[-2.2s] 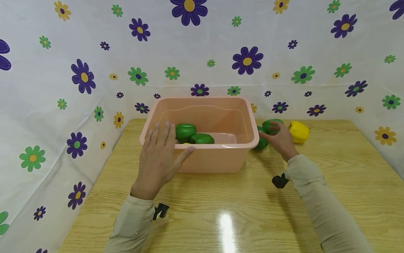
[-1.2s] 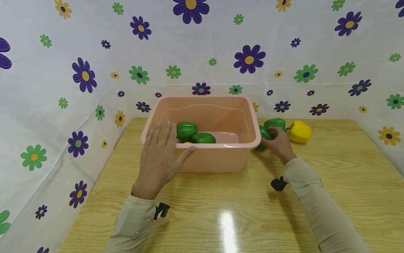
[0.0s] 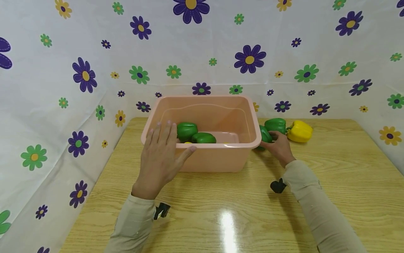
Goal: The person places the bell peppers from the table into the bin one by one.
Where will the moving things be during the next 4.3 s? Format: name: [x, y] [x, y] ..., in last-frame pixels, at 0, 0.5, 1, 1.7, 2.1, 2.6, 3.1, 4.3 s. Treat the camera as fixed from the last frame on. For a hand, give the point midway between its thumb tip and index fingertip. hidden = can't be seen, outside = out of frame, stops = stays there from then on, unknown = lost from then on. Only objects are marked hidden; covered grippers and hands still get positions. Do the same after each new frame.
green bell pepper: [264, 136] [264, 136] [265, 136] [266, 133] [267, 129] [270, 123] [275, 117] [271, 102]
right hand: [253, 135] [253, 135] [253, 135] [255, 132] [258, 128] [262, 122] [267, 116] [263, 104]

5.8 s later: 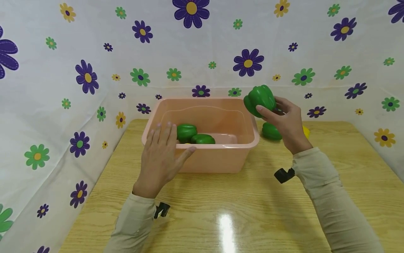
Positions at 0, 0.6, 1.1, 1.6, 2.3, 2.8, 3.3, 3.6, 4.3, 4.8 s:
green bell pepper: [259, 101] [257, 101] [255, 103] [254, 103] [226, 133] stops
right hand: [253, 103] [250, 103] [249, 105] [249, 105] [252, 103] [257, 102] [265, 106] [275, 108] [289, 115] [291, 118]

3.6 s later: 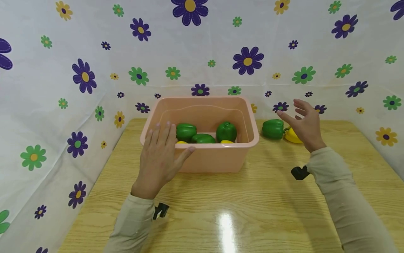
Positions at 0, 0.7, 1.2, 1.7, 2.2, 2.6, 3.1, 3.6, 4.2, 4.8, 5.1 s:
yellow bell pepper: [294, 135] [294, 135] [294, 135] [294, 135] [297, 129] [296, 129] hidden hidden [300, 126] [296, 119] [295, 116]
right hand: [275, 107] [289, 114] [291, 117] [289, 123] [288, 127] [287, 129] unknown

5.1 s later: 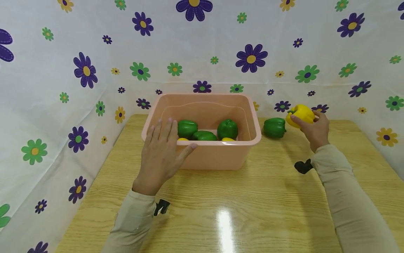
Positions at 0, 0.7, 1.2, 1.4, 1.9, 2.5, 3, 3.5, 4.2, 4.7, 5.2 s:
yellow bell pepper: [300, 116] [292, 103] [281, 92] [276, 90] [266, 89] [258, 90] [255, 91] [254, 92] [207, 129] stops
right hand: [291, 113] [284, 102] [273, 92] [268, 90] [259, 89] [251, 90] [249, 91] [248, 92] [248, 91] [255, 90] [265, 92]

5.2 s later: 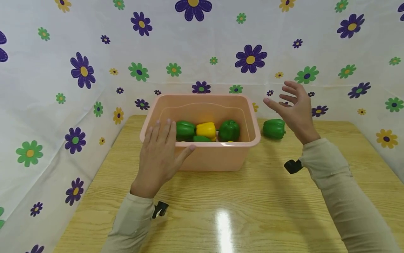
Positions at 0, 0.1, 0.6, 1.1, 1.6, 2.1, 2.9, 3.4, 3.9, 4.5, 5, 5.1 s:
green bell pepper: [273, 129] [273, 129] [273, 129] [273, 129] [273, 129] [273, 128] [274, 127] [273, 127] [274, 127] [278, 123] [282, 117] [283, 115]
right hand: [265, 92] [266, 94] [269, 107] [270, 118] [267, 124] [267, 126] [265, 125] [265, 125] [265, 125] [269, 120] [273, 113] [274, 111]

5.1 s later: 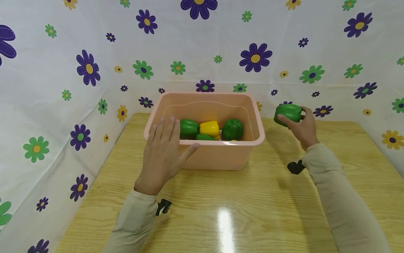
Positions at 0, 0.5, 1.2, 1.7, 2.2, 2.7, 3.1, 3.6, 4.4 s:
green bell pepper: [288, 115] [292, 102] [280, 93] [269, 95] [265, 96] [262, 96] [260, 97] [221, 126] [221, 126]
right hand: [278, 111] [282, 99] [270, 91] [260, 94] [255, 95] [252, 95] [250, 96] [255, 93] [247, 95]

